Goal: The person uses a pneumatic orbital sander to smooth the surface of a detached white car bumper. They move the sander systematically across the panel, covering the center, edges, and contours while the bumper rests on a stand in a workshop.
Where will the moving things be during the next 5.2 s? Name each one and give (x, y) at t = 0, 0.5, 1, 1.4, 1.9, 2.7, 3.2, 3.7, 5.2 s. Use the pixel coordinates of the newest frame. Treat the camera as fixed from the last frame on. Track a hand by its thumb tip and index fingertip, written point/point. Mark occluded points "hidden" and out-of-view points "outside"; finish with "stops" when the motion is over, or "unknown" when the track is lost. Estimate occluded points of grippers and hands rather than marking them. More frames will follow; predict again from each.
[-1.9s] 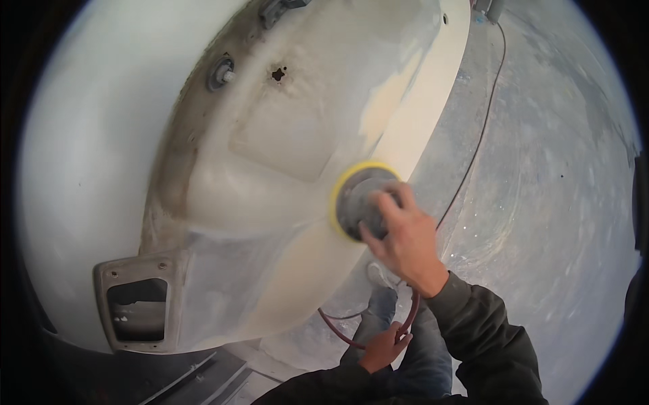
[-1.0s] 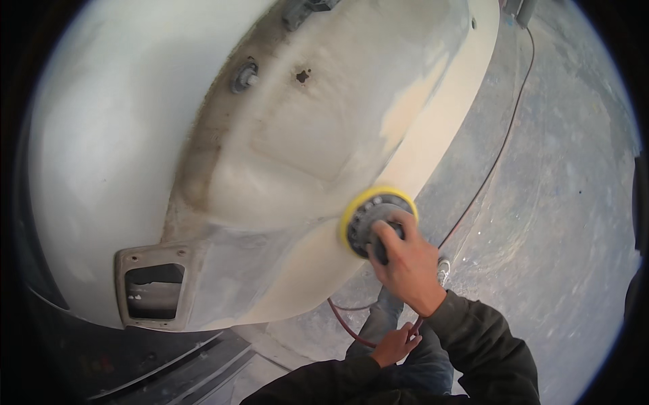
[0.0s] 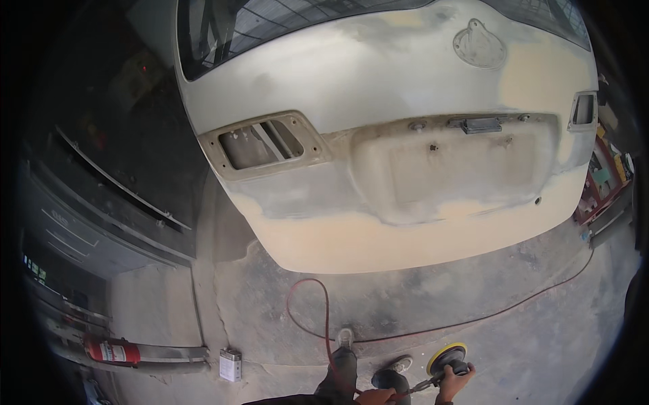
orbital sander with yellow pad: (449, 363) (434, 365) (428, 335) (427, 295) (411, 254) (413, 260) (375, 279) (425, 268) (363, 268)
red air hose: (335, 373) (263, 387) outside (348, 378) (375, 323) (380, 326) (344, 342) (347, 322) (305, 350)
left hand: (391, 402)/(388, 396) outside outside (344, 382)/(337, 381) (413, 309)/(409, 307) (420, 312)/(414, 307) (379, 327)/(372, 325) (343, 332)/(339, 333) (318, 364)/(314, 366)
right hand: (446, 368)/(468, 362) (431, 371)/(443, 366) (423, 342)/(443, 335) (424, 308)/(443, 293) (409, 264)/(420, 252) (408, 269)/(414, 261) (374, 289)/(382, 278) (440, 265)/(432, 263) (373, 264)/(362, 265)

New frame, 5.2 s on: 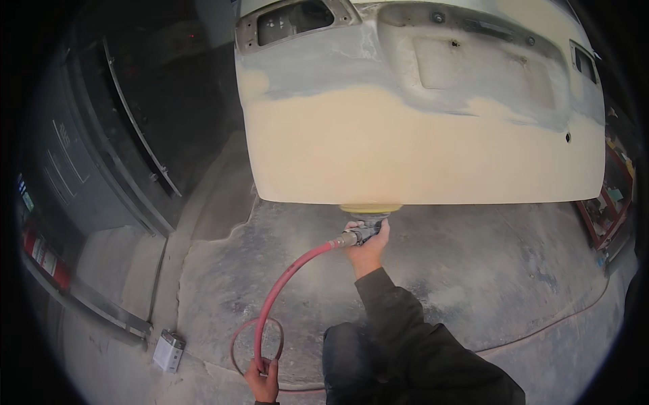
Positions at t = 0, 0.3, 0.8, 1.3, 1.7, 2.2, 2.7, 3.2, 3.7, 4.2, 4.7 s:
orbital sander with yellow pad: (369, 220) (311, 217) (422, 216) (528, 213) (528, 214) (546, 209) (577, 211) (513, 213) (458, 195) (437, 165) (415, 126)
red air hose: (260, 334) (234, 345) (302, 311) (400, 305) (396, 294) (423, 281) (467, 288) (372, 288) (419, 319) (434, 304) (446, 277)
left hand: (274, 362)/(268, 365) (258, 370)/(255, 373) (299, 355)/(293, 358) (392, 332)/(382, 331) (399, 326)/(392, 321) (415, 315)/(413, 304) (451, 317)/(451, 301) (374, 328)/(372, 319) (414, 337)/(409, 325) (436, 323)/(429, 313) (449, 300)/(442, 290)
right hand: (384, 217)/(369, 214) (327, 215)/(313, 213) (437, 218)/(426, 214) (539, 216)/(530, 214) (535, 217)/(535, 226) (551, 210)/(553, 220) (582, 212)/(577, 213) (523, 217)/(519, 222) (449, 217)/(461, 191) (432, 184)/(439, 160) (416, 142)/(419, 114)

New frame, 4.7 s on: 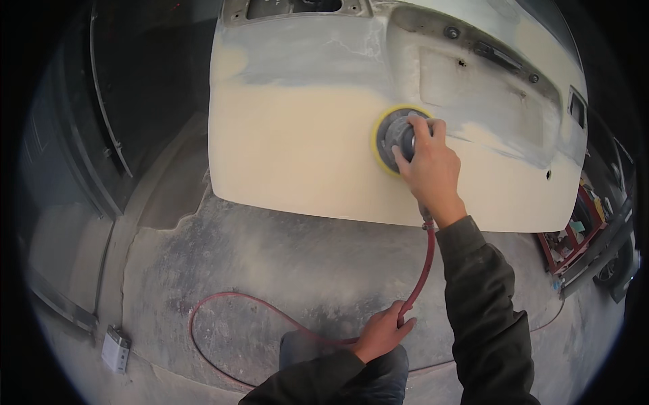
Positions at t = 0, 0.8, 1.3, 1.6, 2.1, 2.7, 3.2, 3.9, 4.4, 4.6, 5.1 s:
orbital sander with yellow pad: (405, 140) (315, 208) (279, 206) (335, 182) (394, 137) (304, 136) (316, 132) (246, 133) (393, 202) (434, 171) (437, 218)
red air hose: (412, 300) (322, 347) (308, 340) (322, 349) (409, 301) (364, 299) (373, 296) (265, 309) (378, 338) (400, 322) (405, 338)
left hand: (414, 323)/(406, 312) (394, 336)/(385, 329) (372, 336)/(370, 321) (396, 336)/(389, 322) (411, 325)/(407, 307) (378, 316)/(366, 302) (382, 322)/(372, 300) (324, 310)/(314, 295) (373, 351)/(372, 342) (398, 345)/(394, 329) (402, 359)/(398, 343)
right hand: (402, 156)/(412, 127) (315, 227)/(296, 214) (272, 224)/(254, 213) (333, 209)/(315, 183) (390, 156)/(400, 123) (298, 155)/(284, 130) (313, 151)/(304, 118) (225, 143)/(217, 128) (381, 227)/(386, 199) (421, 189)/(439, 165) (425, 233)/(444, 214)

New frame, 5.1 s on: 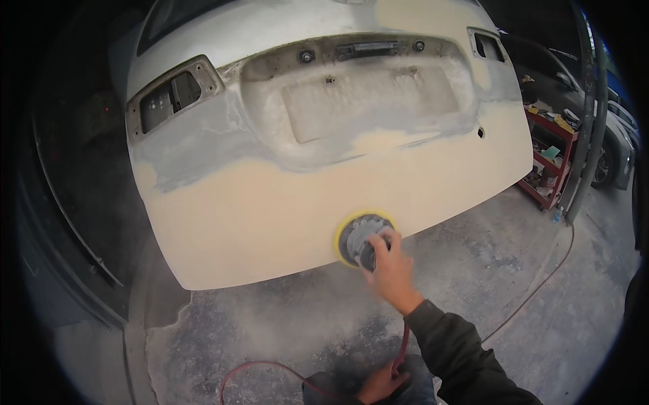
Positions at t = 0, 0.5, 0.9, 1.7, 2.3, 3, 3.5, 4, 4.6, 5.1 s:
orbital sander with yellow pad: (366, 241) (366, 234) (368, 180) (417, 225) (325, 271) (344, 262) (402, 246) (393, 248) (390, 254) (260, 313)
red air hose: (403, 351) (407, 350) (397, 335) (394, 351) (354, 383) (374, 376) (391, 360) (371, 360) (295, 365) outside
left hand: (407, 372)/(399, 359) (410, 367)/(404, 357) (401, 355)/(394, 344) (396, 368)/(388, 357) (366, 386)/(357, 382) (387, 381)/(379, 371) (395, 375)/(386, 363) (381, 374)/(370, 366) (309, 383)/(300, 375) outside
right hand: (362, 258)/(369, 235) (361, 254)/(367, 231) (363, 194)/(375, 169) (413, 233)/(434, 217) (321, 295)/(323, 275) (343, 289)/(342, 270) (395, 264)/(411, 247) (384, 262)/(405, 250) (403, 255)/(401, 255) (265, 312)/(276, 305)

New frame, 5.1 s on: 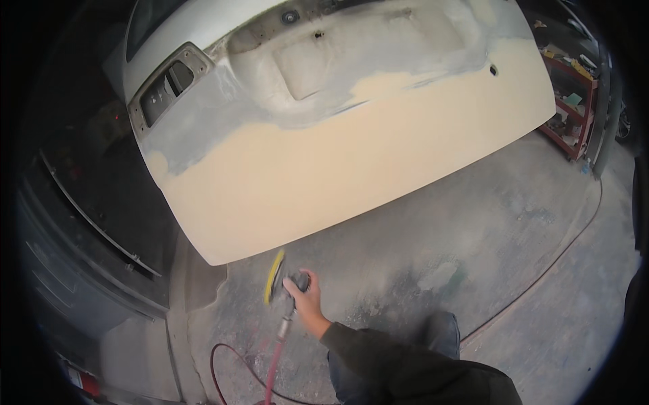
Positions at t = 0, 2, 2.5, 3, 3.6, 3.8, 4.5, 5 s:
orbital sander with yellow pad: (284, 280) (413, 97) (430, 108) (401, 113) (434, 93) (470, 83) (436, 117) (395, 142)
red air hose: (271, 380) (414, 305) (427, 309) (433, 310) (447, 307) (442, 299) (451, 315) (438, 325)
left hand: (275, 403)/(271, 404) (410, 318)/(405, 310) (423, 326)/(416, 319) (424, 325)/(417, 316) (439, 323)/(432, 314) (439, 318)/(432, 311) (441, 331)/(436, 317) (427, 345)/(421, 333)
right hand: (289, 279)/(301, 270) (410, 103)/(423, 77) (427, 118)/(444, 93) (403, 124)/(414, 95) (437, 102)/(450, 77) (469, 84)/(484, 66) (430, 132)/(442, 107) (391, 162)/(398, 137)

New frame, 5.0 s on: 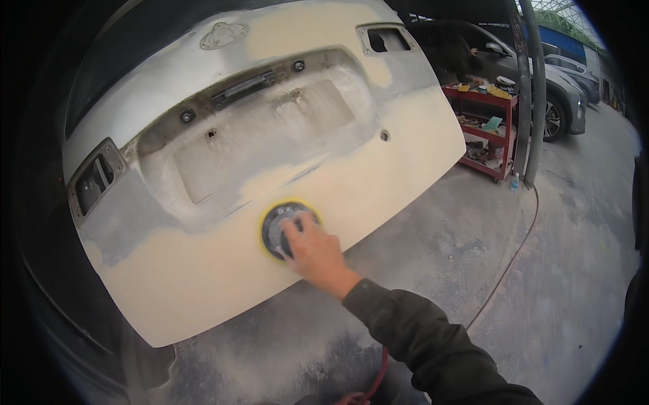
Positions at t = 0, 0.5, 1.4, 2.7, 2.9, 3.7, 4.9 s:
orbital sander with yellow pad: (290, 230) (369, 191) (323, 228) (378, 206) (325, 246) (341, 231) (356, 246)
red air hose: (378, 381) (374, 377) (368, 395) (372, 388) (369, 393) (365, 388) (365, 388)
left hand: (372, 399)/(363, 390) (369, 395)/(360, 387) outside/(349, 397) (364, 401)/(354, 389) (360, 404)/(351, 394) (355, 400)/(347, 391) (363, 397)/(356, 389)
right hand: (290, 248)/(291, 225) (359, 198)/(378, 178) (321, 239)/(332, 216) (372, 213)/(393, 196) (325, 261)/(333, 240) (338, 242)/(356, 221) (351, 259)/(369, 245)

